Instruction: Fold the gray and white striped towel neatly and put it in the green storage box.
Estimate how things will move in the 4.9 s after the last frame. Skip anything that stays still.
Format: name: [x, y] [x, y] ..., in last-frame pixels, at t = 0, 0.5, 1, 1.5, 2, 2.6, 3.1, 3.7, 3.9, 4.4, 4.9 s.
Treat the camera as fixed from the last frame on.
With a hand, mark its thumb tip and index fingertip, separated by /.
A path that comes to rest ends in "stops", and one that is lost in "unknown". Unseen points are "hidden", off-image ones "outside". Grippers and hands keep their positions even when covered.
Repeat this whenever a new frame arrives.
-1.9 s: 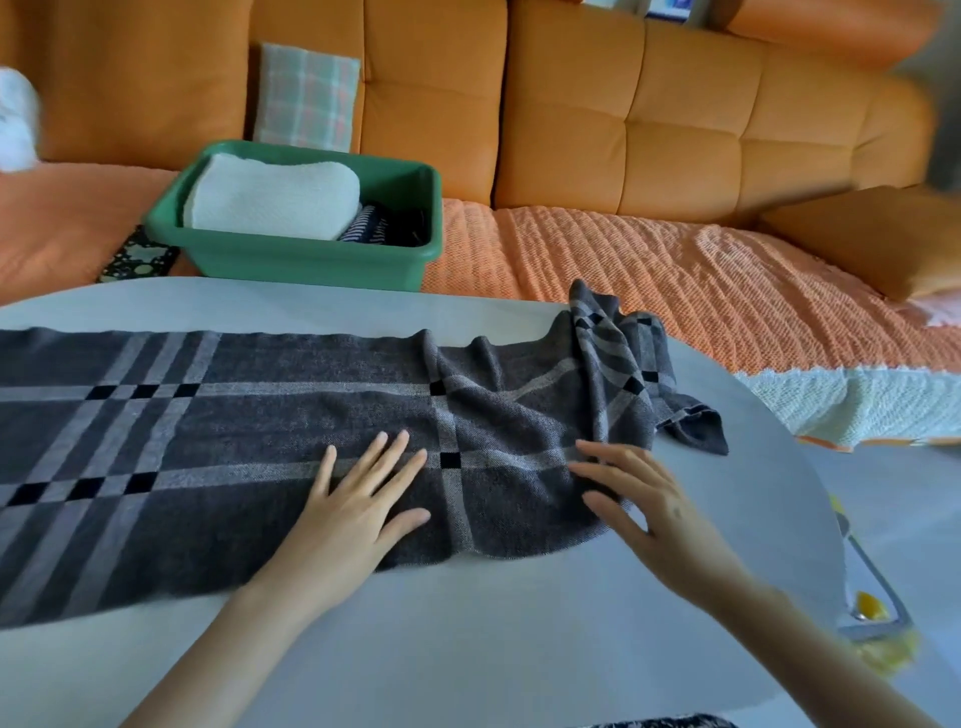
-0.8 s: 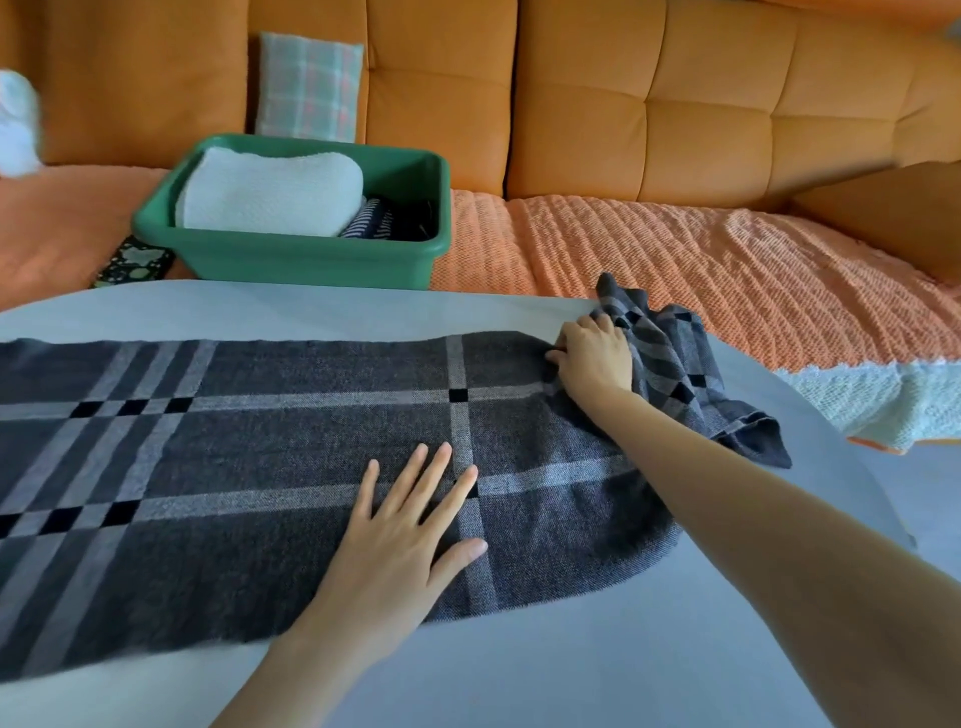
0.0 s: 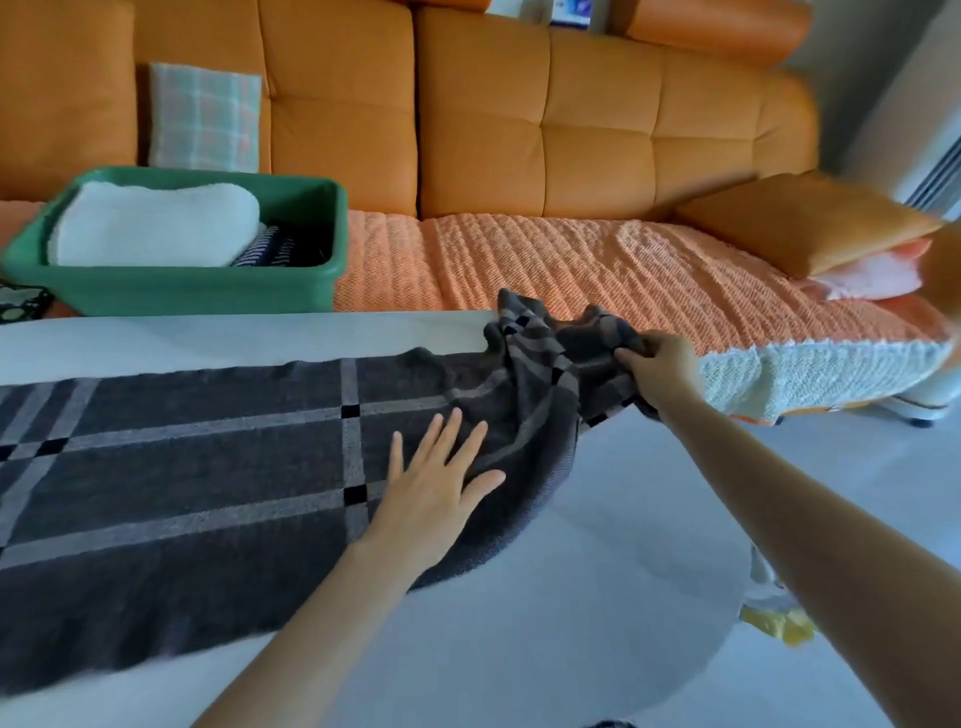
gray, black and white striped towel: [300, 465] [350, 458] [365, 459] [377, 457] [379, 460] [374, 462] [371, 461] [359, 460] stops
left hand: [499, 467]/[483, 413] [507, 489]/[485, 425] [609, 510]/[588, 462] [596, 470]/[598, 473] [545, 446]/[557, 453] [514, 450]/[527, 456] [511, 453]/[514, 429] [499, 444]/[492, 413] [517, 467]/[505, 410] [553, 508]/[524, 430] [567, 510]/[545, 434]
right hand: [619, 350]/[620, 351] [685, 378]/[680, 356] [673, 434]/[725, 383] [674, 453]/[664, 451] [630, 450]/[628, 416] [683, 432]/[674, 433] [681, 444]/[668, 445] [595, 465]/[590, 413] [589, 467]/[581, 420] [549, 482]/[540, 420] [678, 409]/[689, 430]

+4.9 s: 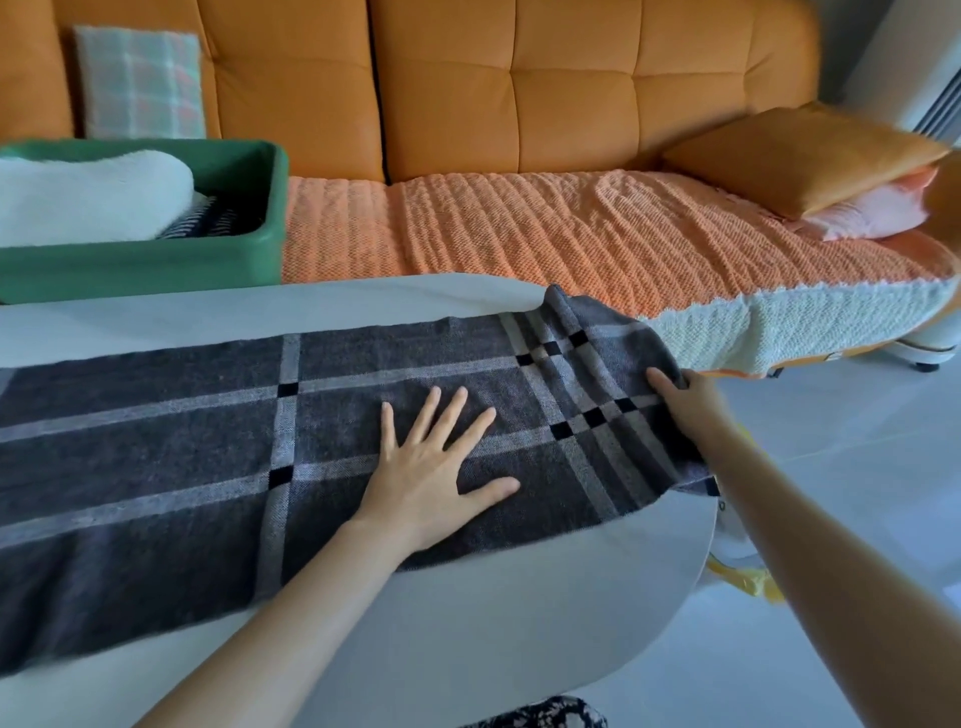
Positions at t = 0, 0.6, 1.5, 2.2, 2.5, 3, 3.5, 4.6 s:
gray, black and white striped towel: [300, 435] [296, 435] [206, 458] [60, 488] [105, 480] [121, 473] [111, 478] [52, 494]
left hand: [513, 478]/[494, 400] [475, 425]/[440, 366] [329, 413]/[310, 382] [242, 433]/[234, 403] [333, 427]/[327, 369] [323, 417]/[316, 414] [392, 373]/[388, 383] outside
right hand: [646, 365]/[661, 387] [514, 354]/[516, 341] [435, 268]/[439, 250] [328, 391]/[345, 389] [479, 365]/[500, 341] [490, 311]/[483, 317] [370, 242]/[368, 247] [63, 391]/[80, 352]

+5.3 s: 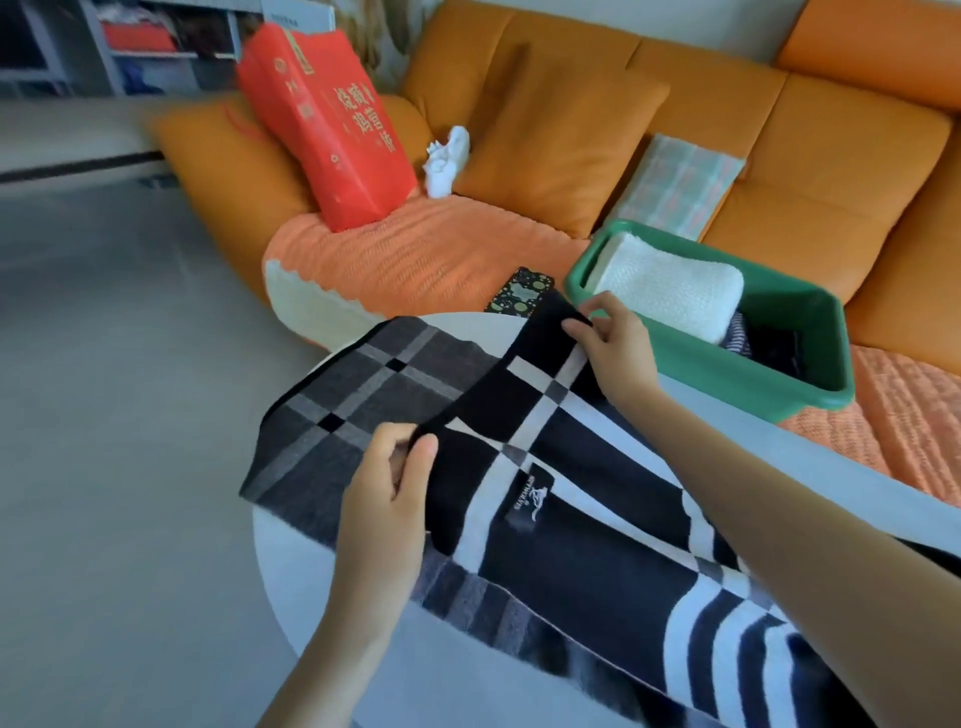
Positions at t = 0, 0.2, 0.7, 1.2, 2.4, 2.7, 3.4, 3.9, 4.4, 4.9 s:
gray, black and white striped towel: [556, 518] [503, 473] [466, 468] [450, 474] [483, 475] [484, 454] [495, 470] [502, 470] [509, 489] [531, 497]
left hand: [434, 429]/[446, 442] [276, 396]/[295, 400] [256, 395]/[261, 403] [222, 435]/[229, 448] [221, 435]/[237, 439] [208, 426]/[231, 427] [203, 421]/[218, 423] [197, 428]/[217, 431] [406, 459]/[396, 444] [405, 462]/[397, 410]
right hand: [567, 317]/[577, 315] [465, 275]/[477, 274] [431, 291]/[438, 295] [407, 316]/[420, 311] [350, 400]/[359, 354] [312, 427]/[322, 389] [283, 509]/[297, 511] [289, 446]/[296, 435] [438, 383]/[445, 349] [540, 396]/[548, 361]

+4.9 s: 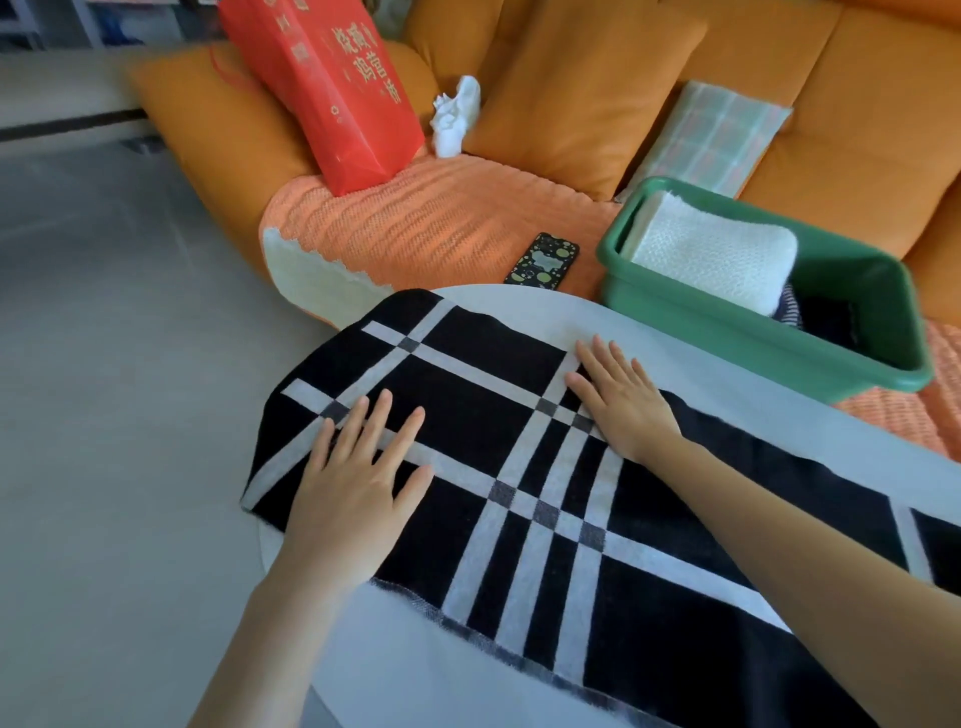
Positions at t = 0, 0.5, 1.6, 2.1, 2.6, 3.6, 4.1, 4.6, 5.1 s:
gray, black and white striped towel: [571, 495] [679, 539] [781, 633] [764, 580] [779, 599] [704, 559] [789, 603] [813, 624] [785, 607]
left hand: [433, 462]/[419, 399] [612, 583]/[594, 485] outside [835, 712]/[789, 577] [797, 680]/[743, 536] [793, 694]/[753, 559] outside/[796, 595] outside/[835, 621] outside/[838, 627]
right hand: [576, 379]/[582, 340] outside/[700, 612] outside outside/[921, 659] [933, 634]/[931, 566] [793, 511]/[786, 467] outside outside outside

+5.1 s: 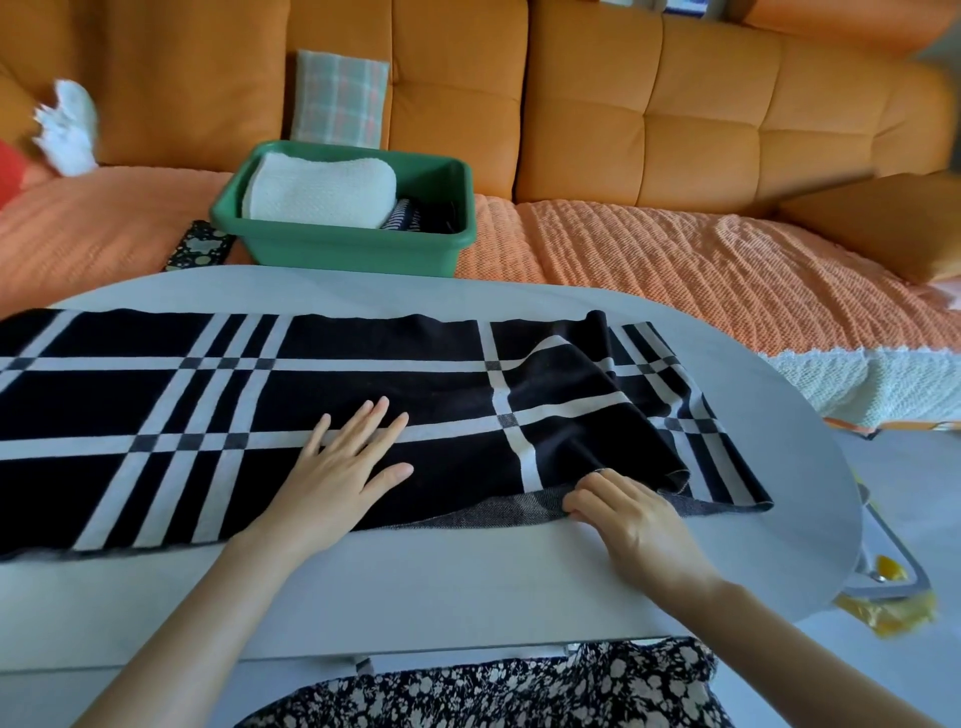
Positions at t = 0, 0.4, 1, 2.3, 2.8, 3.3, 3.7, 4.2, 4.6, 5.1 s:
gray, black and white striped towel: [353, 405] [358, 405] [364, 409] [371, 413] [370, 412] [368, 411] [370, 413] [405, 409] [438, 408] [461, 407]
left hand: [403, 467]/[405, 403] [445, 454]/[434, 397] [480, 460]/[473, 411] [501, 523]/[490, 530] [476, 464]/[472, 417] [486, 438]/[472, 415] [489, 444]/[477, 412] [547, 409]/[531, 371] [613, 420]/[593, 376] [611, 424]/[593, 378]
right hand: [588, 514]/[577, 511] [555, 467]/[549, 434] [571, 480]/[565, 458] [608, 511]/[600, 510] [538, 470]/[538, 412] [488, 323]/[501, 309] [493, 320]/[510, 311] [666, 376]/[694, 356] [730, 382]/[730, 394] [724, 439]/[725, 421]

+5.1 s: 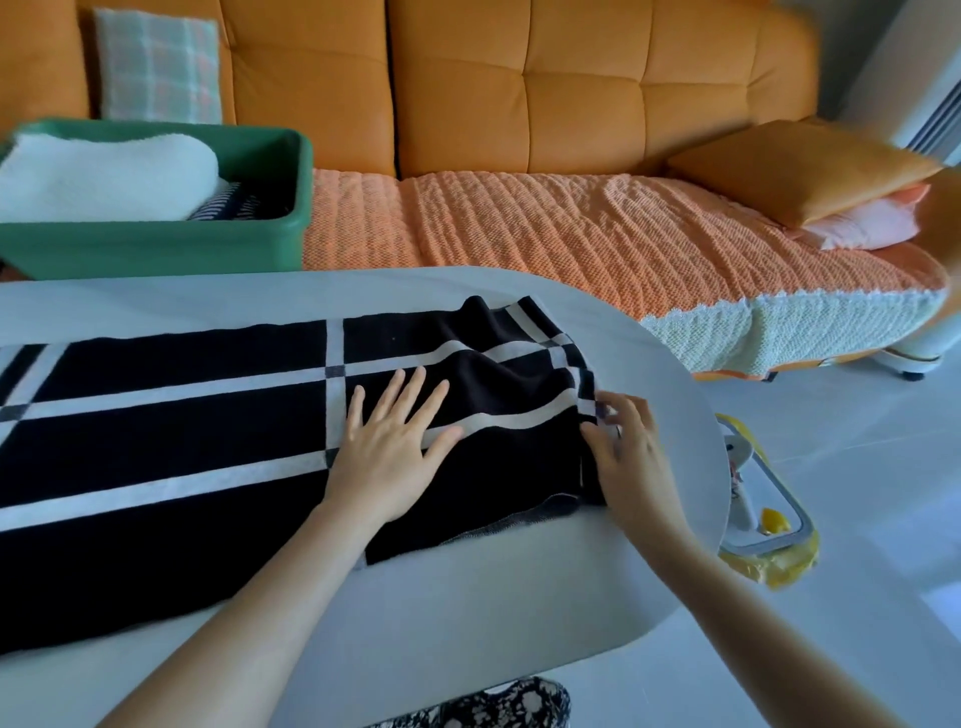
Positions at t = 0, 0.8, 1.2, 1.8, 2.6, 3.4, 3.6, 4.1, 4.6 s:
gray, black and white striped towel: [270, 432] [281, 436] [287, 435] [286, 444] [293, 436] [288, 442] [294, 439] [309, 435] [313, 431]
left hand: [455, 426]/[443, 371] [458, 424]/[444, 373] [509, 481]/[498, 452] [523, 525]/[523, 506] [477, 398]/[458, 354] stops
right hand: [587, 423]/[590, 400] [682, 437]/[666, 420] [639, 483]/[638, 471] [671, 487]/[672, 490] [515, 320]/[524, 314] [525, 330]/[531, 303] [554, 319]/[567, 285] [612, 398]/[609, 360] [558, 373]/[557, 338]

